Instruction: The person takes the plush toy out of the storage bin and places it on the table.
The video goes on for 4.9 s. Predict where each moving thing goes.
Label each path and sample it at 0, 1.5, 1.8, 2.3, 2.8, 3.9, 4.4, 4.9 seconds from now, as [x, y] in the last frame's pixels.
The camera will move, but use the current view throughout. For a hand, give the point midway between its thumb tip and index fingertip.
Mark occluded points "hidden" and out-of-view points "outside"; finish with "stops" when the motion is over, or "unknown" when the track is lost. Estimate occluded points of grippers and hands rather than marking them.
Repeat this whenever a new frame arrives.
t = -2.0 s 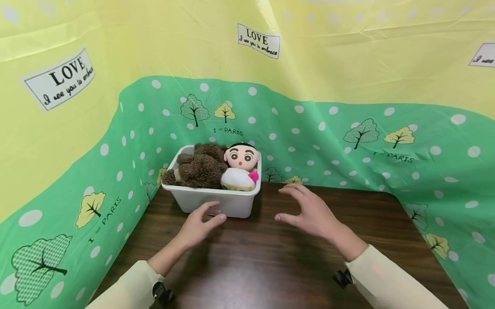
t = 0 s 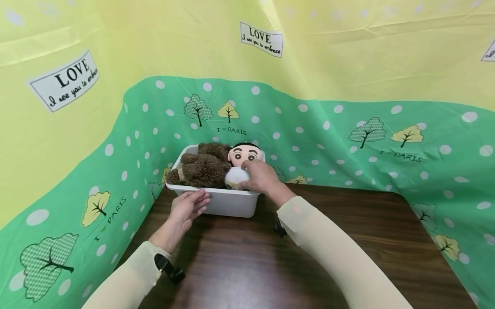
pink and white panda plush with glasses: [237, 179] [244, 164] [254, 156] [281, 156] [291, 172] stops
right hand: [246, 178] [262, 151] [280, 141] [308, 142] [313, 159] [308, 161] [309, 157] [277, 153]

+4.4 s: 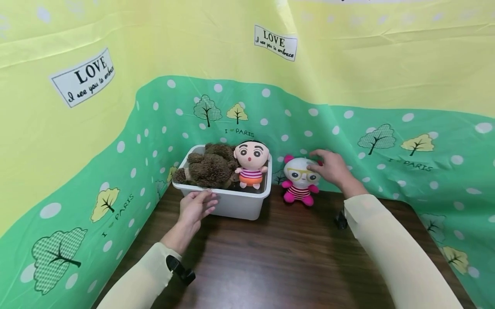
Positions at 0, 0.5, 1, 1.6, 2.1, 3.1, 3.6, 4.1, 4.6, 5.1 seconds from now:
Shin-chan boy plush in striped shirt: [251, 164] [251, 164] [250, 163] [251, 164] [252, 158] [304, 153] [338, 168] [349, 182] [349, 189] [349, 189]
right hand: [317, 161] [285, 156] [266, 149] [266, 152] [269, 147] [323, 140] [358, 156] [369, 171] [368, 178] [371, 178]

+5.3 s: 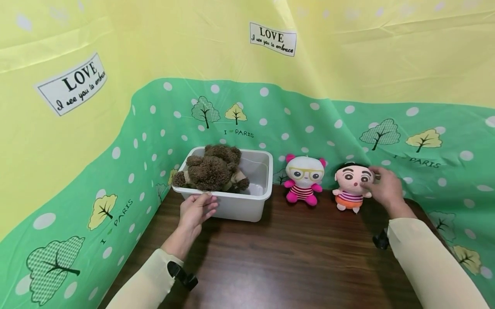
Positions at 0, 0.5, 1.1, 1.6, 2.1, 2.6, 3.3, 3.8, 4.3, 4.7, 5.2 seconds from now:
Shin-chan boy plush in striped shirt: [352, 186] [351, 187] [355, 198] stops
brown teddy bear in beige shirt: [210, 174] [210, 174] [210, 174] [210, 174] [210, 174] [208, 173] [207, 174] [207, 173] [207, 171] [209, 167] [220, 153]
right hand: [377, 176] [376, 173] [338, 163] [278, 172] [233, 172] [222, 169] [223, 170] [223, 166] [224, 160] [227, 147] [242, 125]

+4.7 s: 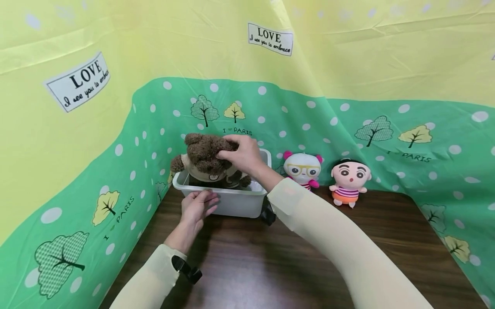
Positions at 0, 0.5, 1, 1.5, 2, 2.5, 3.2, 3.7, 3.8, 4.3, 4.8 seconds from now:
brown teddy bear in beige shirt: [210, 164] [220, 150] [254, 139] [302, 152] [312, 183] [308, 206] [306, 214] [307, 214] [306, 213] [306, 210] [305, 208]
right hand: [227, 145] [242, 123] [281, 103] [331, 116] [335, 149] [328, 176] [323, 188] [323, 182] [323, 181] [324, 181] [319, 171]

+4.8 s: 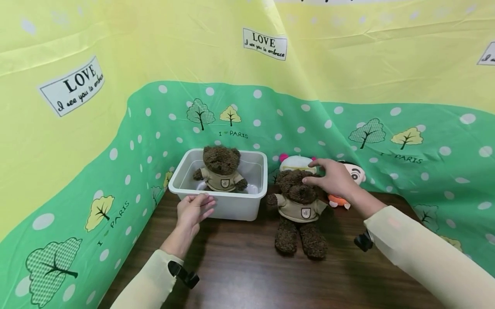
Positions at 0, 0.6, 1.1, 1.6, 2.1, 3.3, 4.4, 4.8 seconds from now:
brown teddy bear in beige shirt: [221, 175] [221, 175] [221, 175] [221, 173] [219, 174] [216, 176] [224, 171] [231, 164]
right hand: [314, 173] [269, 152] [247, 147] [235, 155] [231, 159] [227, 163] [238, 150] [247, 140]

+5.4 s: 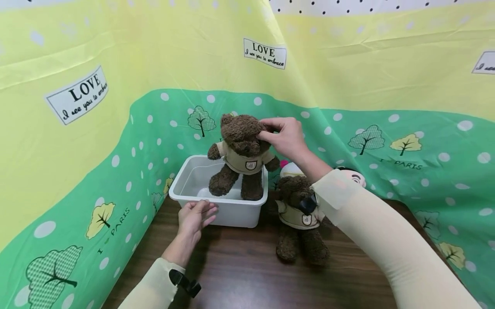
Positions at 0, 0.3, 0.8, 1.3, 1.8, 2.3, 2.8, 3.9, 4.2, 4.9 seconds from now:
brown teddy bear in beige shirt: [244, 157] [249, 150] [279, 152] [314, 181] [347, 199] [362, 218] [370, 224] [360, 229] stops
right hand: [266, 127] [278, 119] [311, 117] [351, 143] [386, 163] [398, 182] [402, 188] [380, 194] stops

